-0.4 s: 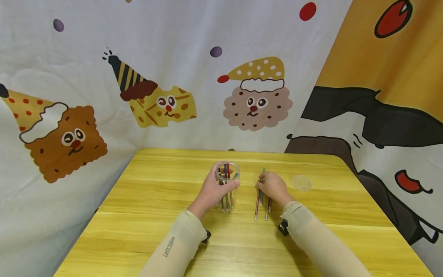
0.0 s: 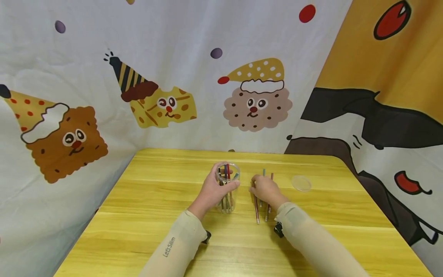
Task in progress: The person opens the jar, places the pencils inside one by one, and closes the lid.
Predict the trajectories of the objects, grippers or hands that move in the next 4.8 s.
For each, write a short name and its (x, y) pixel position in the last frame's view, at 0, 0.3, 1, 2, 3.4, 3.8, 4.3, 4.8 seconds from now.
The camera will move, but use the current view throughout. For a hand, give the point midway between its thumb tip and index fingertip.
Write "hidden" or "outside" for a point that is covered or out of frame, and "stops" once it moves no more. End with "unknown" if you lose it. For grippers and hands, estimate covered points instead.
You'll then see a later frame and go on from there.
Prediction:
red pencil: (255, 202) (248, 205) (244, 163) (229, 158) hidden hidden hidden hidden
teal pencil: (263, 188) (263, 188) (263, 188) (263, 188) (263, 188) (260, 194) (249, 191) (224, 186)
right hand: (252, 186) (249, 191) (244, 154) (232, 145) (256, 179) (258, 181) (254, 185) (241, 172)

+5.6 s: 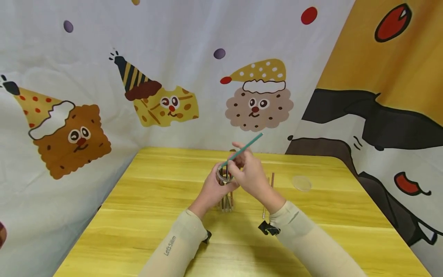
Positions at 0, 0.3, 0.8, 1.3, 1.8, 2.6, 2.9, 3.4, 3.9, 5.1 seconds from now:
teal pencil: (242, 149) (246, 143) (233, 159) hidden hidden hidden hidden hidden hidden hidden
yellow pencil: (264, 194) (264, 194) (264, 194) (264, 194) (264, 194) (249, 193) (246, 203) (249, 183) (247, 159) (232, 168)
right hand: (233, 151) (236, 157) (230, 162) (228, 166) (253, 192) (254, 207) (251, 210) (250, 191) (245, 177) (248, 164)

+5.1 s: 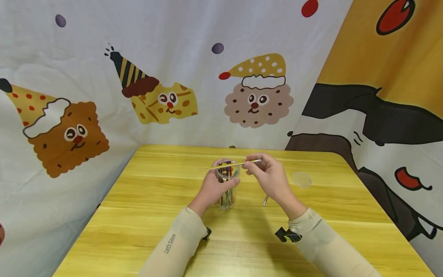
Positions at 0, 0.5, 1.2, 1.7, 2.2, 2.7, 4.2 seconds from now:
yellow pencil: (231, 165) (236, 157) (244, 152) (230, 165) hidden hidden (263, 137)
right hand: (247, 161) (255, 142) (264, 133) (235, 156) (230, 165) (231, 167) (284, 140)

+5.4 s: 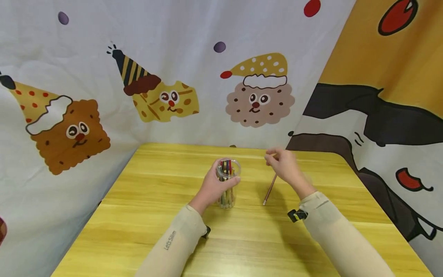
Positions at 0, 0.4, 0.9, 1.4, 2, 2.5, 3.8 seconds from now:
red striped pencil: (271, 188) (271, 189) (257, 190) (267, 131) (230, 165) hidden hidden
right hand: (266, 157) (271, 185) (256, 190) (260, 131) (230, 156) (236, 153) unknown

